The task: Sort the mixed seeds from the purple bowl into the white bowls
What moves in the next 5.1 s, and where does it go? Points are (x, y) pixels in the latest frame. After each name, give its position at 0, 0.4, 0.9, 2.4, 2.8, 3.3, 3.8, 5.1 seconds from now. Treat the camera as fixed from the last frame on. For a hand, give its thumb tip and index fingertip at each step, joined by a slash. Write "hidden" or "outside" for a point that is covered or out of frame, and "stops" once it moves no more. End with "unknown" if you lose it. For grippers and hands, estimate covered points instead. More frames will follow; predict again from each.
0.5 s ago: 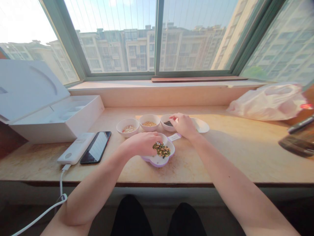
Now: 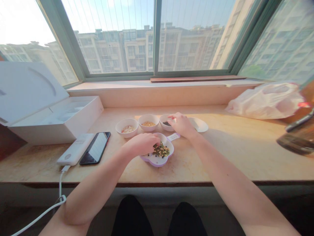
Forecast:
yellow seed: hidden hidden (161, 127) (152, 121) (150, 121) hidden hidden hidden
small green seed: hidden hidden hidden hidden (149, 139) (183, 117) (193, 120) hidden
right hand: (169, 121)/(167, 119) (168, 121)/(166, 119) (169, 120)/(165, 119) (146, 148)/(147, 149) (150, 141)/(150, 144) (183, 118)/(184, 122) (194, 123)/(192, 123) (168, 124)/(166, 125)

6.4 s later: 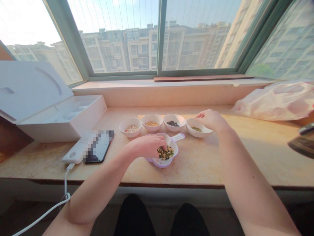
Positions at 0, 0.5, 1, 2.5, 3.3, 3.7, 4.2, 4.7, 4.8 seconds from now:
small green seed: (197, 117) (194, 120) (189, 118) hidden hidden hidden hidden hidden hidden
small green seed: hidden hidden hidden (167, 126) (194, 114) (191, 122) hidden hidden hidden
left hand: (157, 154)/(164, 153) (156, 146)/(163, 152) (158, 145)/(170, 149) (162, 153)/(164, 148) (158, 146)/(168, 150) (157, 144)/(172, 146) (159, 137)/(172, 136) (161, 131)/(171, 128) (161, 131)/(170, 127)
right hand: (197, 120)/(196, 122) (193, 123)/(193, 123) (190, 120)/(189, 119) (167, 127)/(168, 127) (195, 116)/(194, 117) (192, 124)/(191, 124) (184, 120)/(181, 120) (159, 133)/(166, 138) (160, 132)/(164, 136)

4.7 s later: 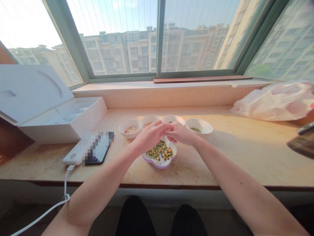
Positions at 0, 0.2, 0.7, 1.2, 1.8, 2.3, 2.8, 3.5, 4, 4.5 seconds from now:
small green seed: (164, 130) (163, 130) (164, 130) (166, 124) (168, 122) (194, 118) hidden hidden hidden hidden
small green seed: hidden hidden hidden hidden hidden hidden (166, 129) (164, 127) (166, 126) (188, 114)
left hand: (161, 132)/(170, 129) (161, 132)/(169, 128) (160, 157)/(163, 148) (156, 147)/(161, 149) (157, 140)/(169, 142) (161, 136)/(173, 132) (163, 132)/(171, 128) (157, 129)/(163, 126) (163, 156)/(163, 148) (155, 146)/(164, 151)
right hand: (159, 134)/(165, 139) (159, 133)/(164, 137) (163, 131)/(167, 131) (166, 125)/(169, 125) (166, 122)/(167, 124) (193, 120)/(191, 123) (175, 119)/(174, 123) (163, 129)/(165, 130) (166, 126)/(168, 126) (189, 115)/(187, 116)

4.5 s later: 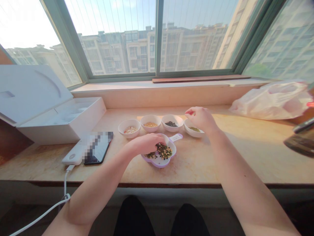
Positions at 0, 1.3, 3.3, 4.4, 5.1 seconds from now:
small green seed: hidden (164, 129) (166, 127) (191, 123) hidden
left hand: (154, 146)/(163, 150) (160, 132)/(169, 129) (155, 144)/(159, 149) (156, 138)/(164, 140) (162, 130)/(168, 126)
right hand: (187, 115)/(185, 116) (165, 133)/(165, 136) (166, 128)/(166, 127) (190, 125)/(192, 127) (161, 130)/(165, 137)

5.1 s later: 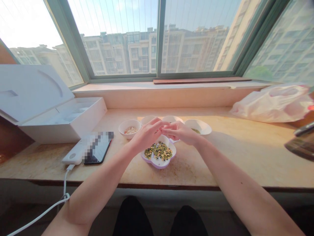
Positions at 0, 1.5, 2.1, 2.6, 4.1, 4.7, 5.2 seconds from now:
small green seed: (162, 128) (163, 128) (163, 125) (184, 120) hidden hidden hidden
left hand: (162, 131)/(168, 126) (153, 144)/(164, 146) (158, 137)/(166, 136) (160, 133)/(162, 126) (157, 131)/(159, 133) (165, 151)/(165, 151) (158, 146)/(169, 147)
right hand: (162, 131)/(166, 138) (161, 130)/(165, 129) (164, 126)/(163, 127) (185, 121)/(184, 123) (160, 129)/(161, 131) stops

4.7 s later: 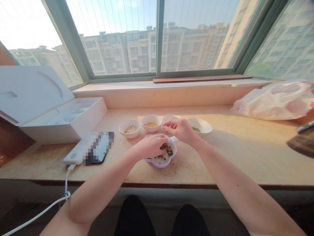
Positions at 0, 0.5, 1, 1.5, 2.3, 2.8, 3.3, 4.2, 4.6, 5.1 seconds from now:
small green seed: (162, 126) (163, 126) (166, 123) (192, 124) hidden hidden hidden hidden hidden hidden
small green seed: hidden hidden hidden hidden (164, 125) (164, 126) (166, 122) (165, 125) (164, 124) (183, 115)
left hand: (165, 150)/(166, 151) (159, 145)/(170, 146) (162, 142)/(172, 145) (164, 137)/(175, 137) (163, 128)/(167, 124) (163, 128)/(168, 126) (156, 133)/(162, 130) (153, 143)/(157, 148) (154, 142)/(160, 147) (158, 137)/(168, 138)
right hand: (163, 128)/(162, 129) (163, 128)/(162, 129) (166, 124)/(165, 125) (194, 126)/(193, 127) (163, 128)/(164, 133) (163, 128)/(171, 135) (163, 123)/(165, 125) (162, 125)/(165, 127) (162, 124)/(164, 126) (183, 115)/(182, 116)

